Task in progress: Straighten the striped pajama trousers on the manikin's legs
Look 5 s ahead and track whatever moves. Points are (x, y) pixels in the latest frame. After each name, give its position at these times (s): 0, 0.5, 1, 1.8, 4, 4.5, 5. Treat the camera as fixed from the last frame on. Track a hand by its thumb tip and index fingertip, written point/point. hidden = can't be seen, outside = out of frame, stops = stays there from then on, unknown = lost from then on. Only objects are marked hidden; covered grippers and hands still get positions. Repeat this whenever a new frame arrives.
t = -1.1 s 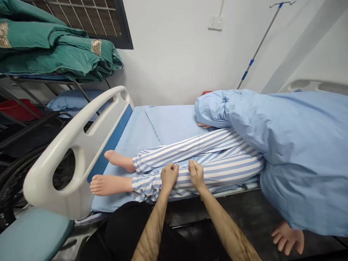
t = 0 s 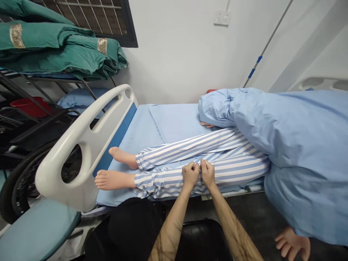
left hand: (198, 162)/(193, 171) (154, 159)/(158, 169) (148, 162)/(150, 170) (163, 163)/(164, 171) (149, 166)/(150, 171) (148, 159)/(149, 167) (156, 161)/(153, 170)
right hand: (202, 161)/(203, 170) (193, 161)/(195, 170) (178, 162)/(183, 172) (170, 158)/(174, 168) (165, 158)/(172, 168) (152, 160)/(155, 169) (167, 161)/(172, 170)

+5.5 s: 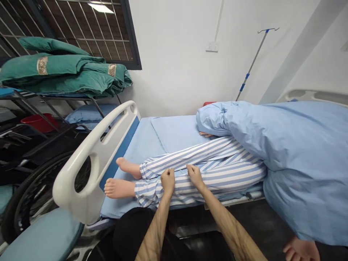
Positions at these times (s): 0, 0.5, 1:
left hand: (173, 169)/(171, 177) (199, 163)/(198, 169) (210, 160)/(208, 167)
right hand: (187, 164)/(190, 173) (203, 158)/(204, 167) (222, 160)/(222, 170)

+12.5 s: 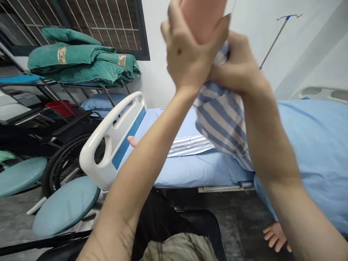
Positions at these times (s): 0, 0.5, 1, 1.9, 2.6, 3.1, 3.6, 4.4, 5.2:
manikin leg in striped pajama trousers: (223, 120) (187, 160) (189, 166) stops
manikin leg in striped pajama trousers: (188, 146) (188, 146) (188, 146) (189, 133) (201, 119) (191, 140) (193, 129) (197, 122) (186, 138)
left hand: (224, 10)/(180, 4) (137, 144)/(135, 143) unknown
right hand: (200, 64)/(199, 51) (146, 156)/(144, 148) (146, 174)/(144, 167) (189, 144)/(191, 142) (200, 135)/(205, 127) unknown

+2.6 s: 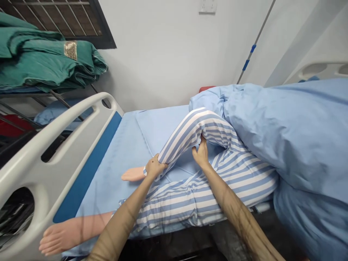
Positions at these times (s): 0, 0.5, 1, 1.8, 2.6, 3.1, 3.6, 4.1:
manikin leg in striped pajama trousers: (193, 125) (182, 157) (182, 142) (186, 131) (172, 158) (190, 129) (172, 147) (171, 162)
left hand: (165, 164)/(162, 159) (129, 181)/(130, 175) (142, 173)/(140, 167) (155, 168)/(152, 163) (130, 179)/(133, 173) (167, 167)/(165, 161) (132, 171)/(133, 164) (129, 178)/(132, 165)

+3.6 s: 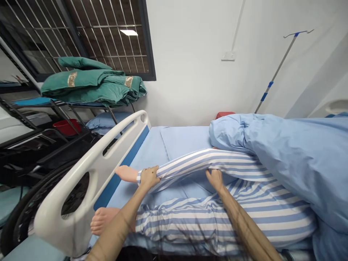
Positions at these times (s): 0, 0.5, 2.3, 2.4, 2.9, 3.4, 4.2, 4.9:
manikin leg in striped pajama trousers: (204, 220) (204, 220) (247, 186) (238, 191) (216, 208) (250, 189) (225, 218) (234, 202)
manikin leg in striped pajama trousers: (198, 159) (197, 172) (205, 185) stops
left hand: (158, 177)/(159, 170) (154, 182)/(158, 172) (194, 219)/(194, 196) (181, 218)/(183, 194) (148, 213)/(155, 195) (202, 220)/(200, 197) (148, 223)/(154, 204) (185, 227)/(184, 204)
right hand: (207, 169)/(207, 170) (204, 185)/(206, 188) (271, 221)/(259, 204) (262, 227)/(251, 210) (217, 233)/(215, 223) (302, 222)/(280, 199) (227, 238)/(227, 225) (264, 233)/(255, 215)

